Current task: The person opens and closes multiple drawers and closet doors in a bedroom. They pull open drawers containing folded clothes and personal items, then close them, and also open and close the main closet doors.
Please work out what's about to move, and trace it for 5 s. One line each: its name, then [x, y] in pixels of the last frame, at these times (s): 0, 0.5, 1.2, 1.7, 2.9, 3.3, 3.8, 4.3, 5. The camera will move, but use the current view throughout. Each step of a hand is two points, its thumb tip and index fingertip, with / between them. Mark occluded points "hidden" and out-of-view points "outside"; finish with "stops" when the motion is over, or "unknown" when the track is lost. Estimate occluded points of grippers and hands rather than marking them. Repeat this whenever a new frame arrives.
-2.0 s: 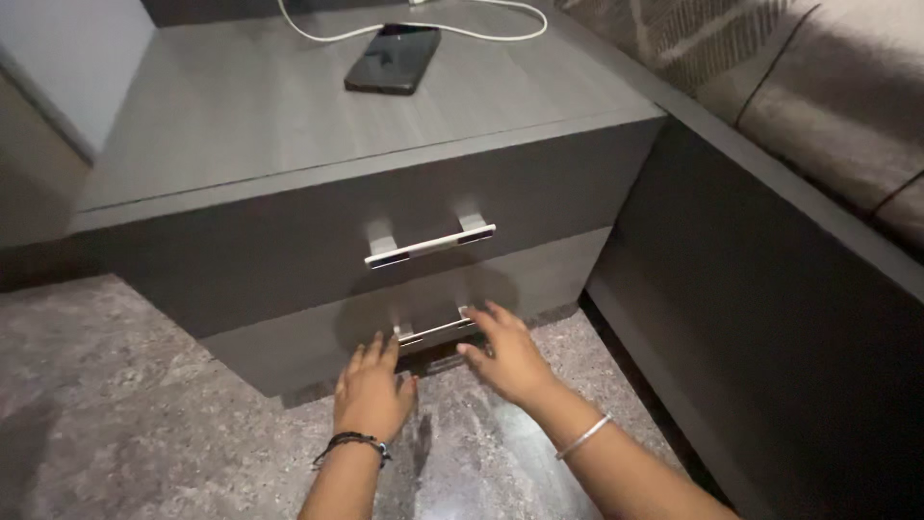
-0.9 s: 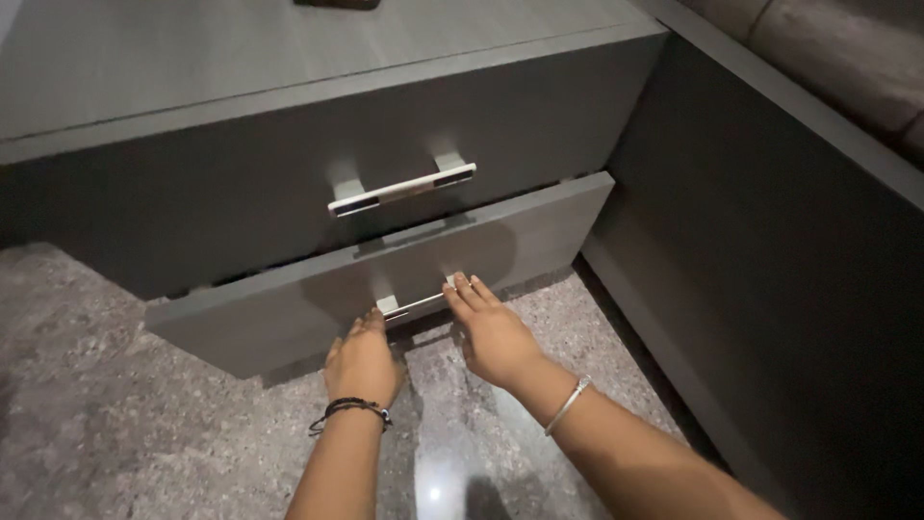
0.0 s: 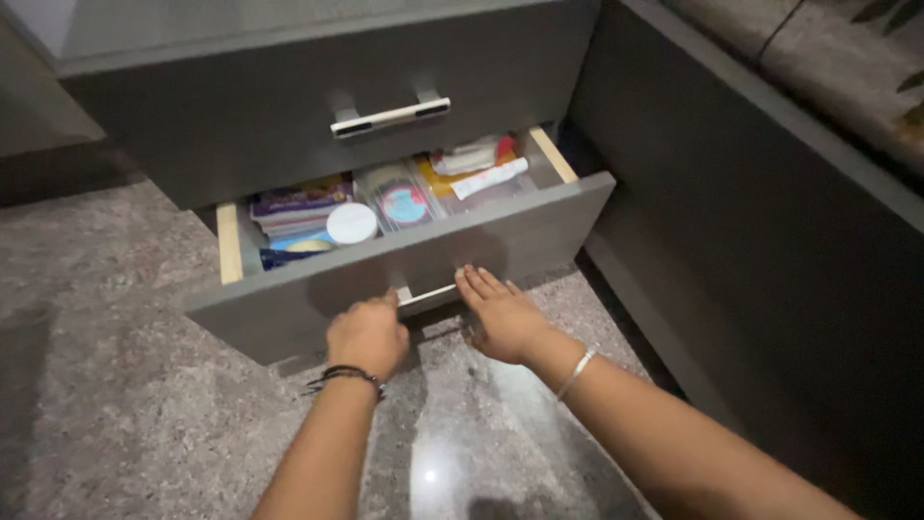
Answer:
light grey drawer with books and toiletries: [422, 269] [412, 285] [392, 291] [390, 306] [313, 360] stops
dark grey drawer with plastic boxes and scissors: [378, 101] [378, 101] [378, 101] [378, 101] [378, 101] [378, 101] [320, 138] [317, 135] [321, 152]
left hand: [393, 331]/[391, 302] [334, 303]/[321, 263] [331, 308]/[306, 296] [327, 331]/[303, 312] [319, 254]/[303, 192] [315, 227]/[280, 163] [333, 229]/[292, 159] [314, 209]/[294, 160] [305, 221]/[301, 191]
right hand: [469, 336]/[458, 272] [462, 256]/[451, 217] [453, 261]/[452, 245] [453, 276]/[457, 257] [391, 208]/[386, 164] [357, 180]/[361, 122] [355, 185]/[356, 129] [376, 178]/[359, 140] [376, 196]/[363, 168]

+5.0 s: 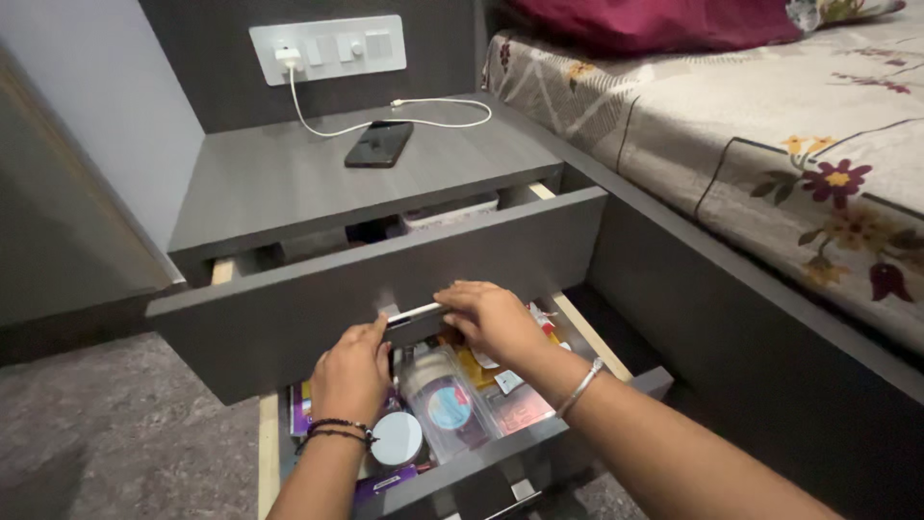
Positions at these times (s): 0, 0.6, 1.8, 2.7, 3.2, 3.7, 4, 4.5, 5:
dark grey drawer with plastic boxes and scissors: [404, 286] [412, 307] [418, 317] [417, 330] stops
left hand: [387, 345]/[384, 318] [396, 347]/[390, 339] [406, 368]/[390, 365] [411, 359]/[388, 352] [299, 277]/[287, 259] [306, 243]/[290, 227] [317, 200]/[299, 188] [303, 112]/[287, 112] outside
right hand: [450, 320]/[438, 297] [449, 330]/[453, 318] [459, 348]/[460, 336] [448, 359]/[448, 335] [425, 264]/[421, 256] [431, 221]/[428, 203] [421, 204]/[422, 182] [367, 117]/[370, 113] outside

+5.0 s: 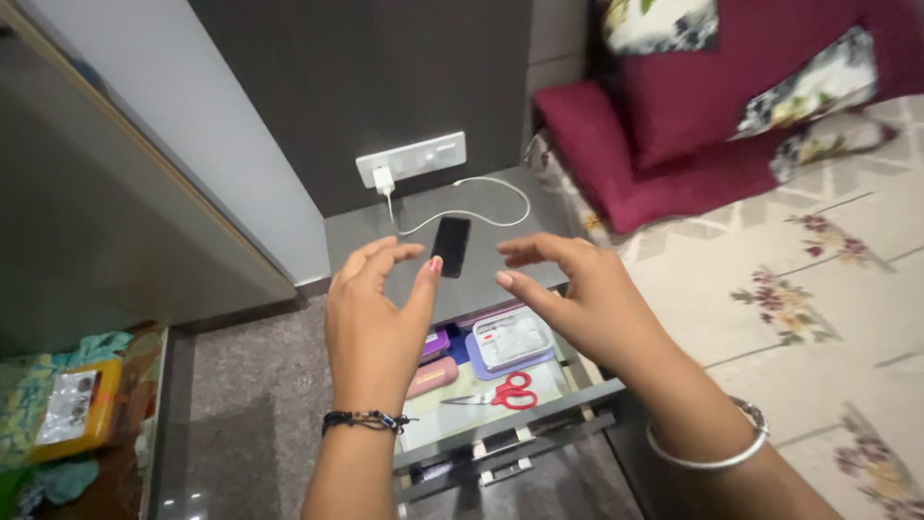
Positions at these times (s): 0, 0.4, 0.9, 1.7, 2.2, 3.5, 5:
left hand: [434, 265]/[416, 255] [498, 320]/[473, 303] [818, 385]/[745, 313] unknown
right hand: [506, 279]/[507, 253] [609, 340]/[604, 282] outside unknown

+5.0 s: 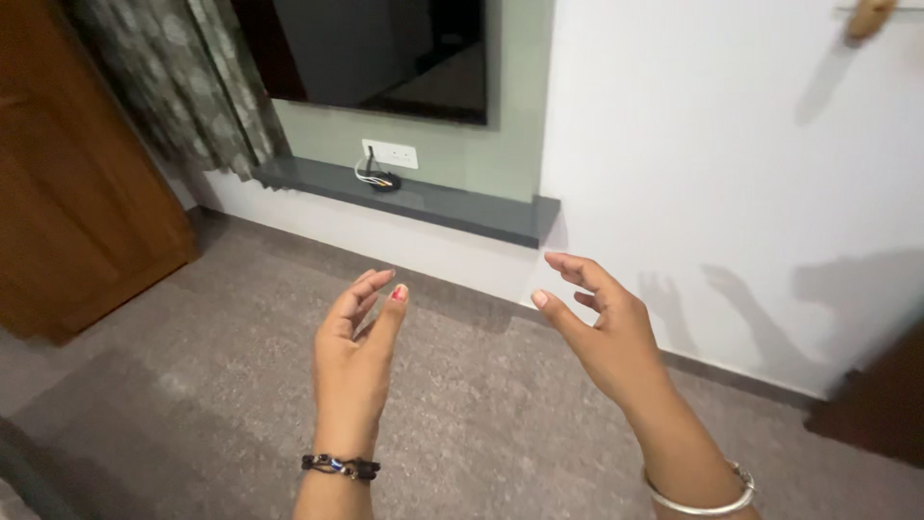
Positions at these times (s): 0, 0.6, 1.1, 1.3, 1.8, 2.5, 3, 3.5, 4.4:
left hand: [400, 294]/[392, 279] [393, 188]/[386, 180] [297, 171]/[267, 176] [240, 158]/[227, 174] [80, 207]/[124, 194] [2, 233]/[18, 219] [1, 226]/[8, 214] outside/[1, 219] [112, 216]/[97, 212]
right hand: [538, 295]/[548, 259] [485, 195]/[497, 174] [433, 135]/[422, 143] [423, 117]/[403, 133] [332, 109]/[303, 135] [209, 115]/[188, 139] [179, 112]/[162, 131] [155, 116]/[137, 135] [200, 116]/[178, 139]

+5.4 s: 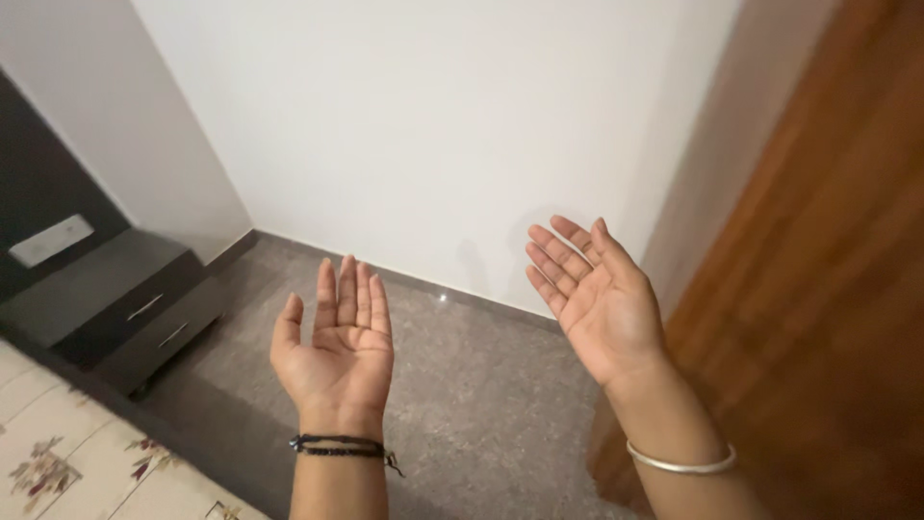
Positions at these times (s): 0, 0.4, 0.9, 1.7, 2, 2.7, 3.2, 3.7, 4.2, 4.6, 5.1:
left hand: [294, 300]/[329, 263] [287, 235]/[307, 202] [222, 161]/[233, 137] [112, 91]/[124, 71] [101, 87]/[109, 69] [45, 76]/[51, 63] [80, 86]/[87, 73] [108, 96]/[120, 88] [113, 111]/[129, 108] [95, 154]/[109, 153] outside/[15, 213]
right hand: [602, 225]/[553, 225] [540, 115]/[500, 130] [418, 41]/[387, 61] [281, 5]/[260, 23] [251, 8]/[231, 24] [165, 14]/[147, 28] [188, 27]/[173, 40] [203, 54]/[191, 65] [199, 89]/[187, 100] [182, 118]/[170, 128] [100, 174]/[90, 187]

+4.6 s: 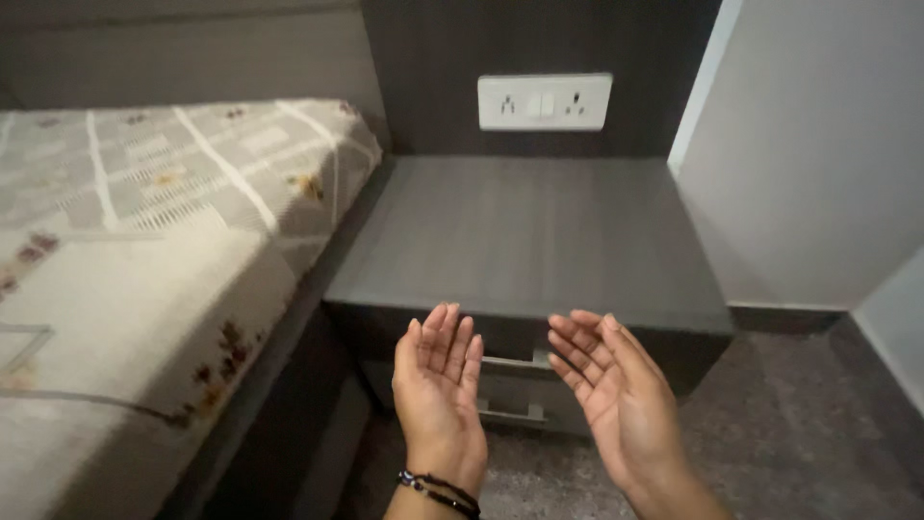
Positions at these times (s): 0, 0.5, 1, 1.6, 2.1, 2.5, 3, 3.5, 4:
light grey drawer with pink bag: [513, 404] [513, 404] [513, 404] [513, 404] [513, 404] [260, 313] [258, 305] [264, 316] [256, 328]
left hand: [409, 327]/[444, 308] [229, 344]/[267, 332] [198, 348]/[220, 343] [253, 376]/[261, 342] [261, 372]/[268, 337] [252, 363]/[268, 326] [242, 363]/[265, 324] [232, 365]/[256, 337] [239, 331]/[233, 324]
right hand: [618, 324]/[576, 318] [389, 363]/[367, 364] [278, 328]/[265, 332] [293, 344]/[298, 336] [309, 355]/[323, 335] [306, 360]/[311, 331] [301, 355]/[307, 329] [289, 366]/[297, 342] [264, 350]/[266, 327]

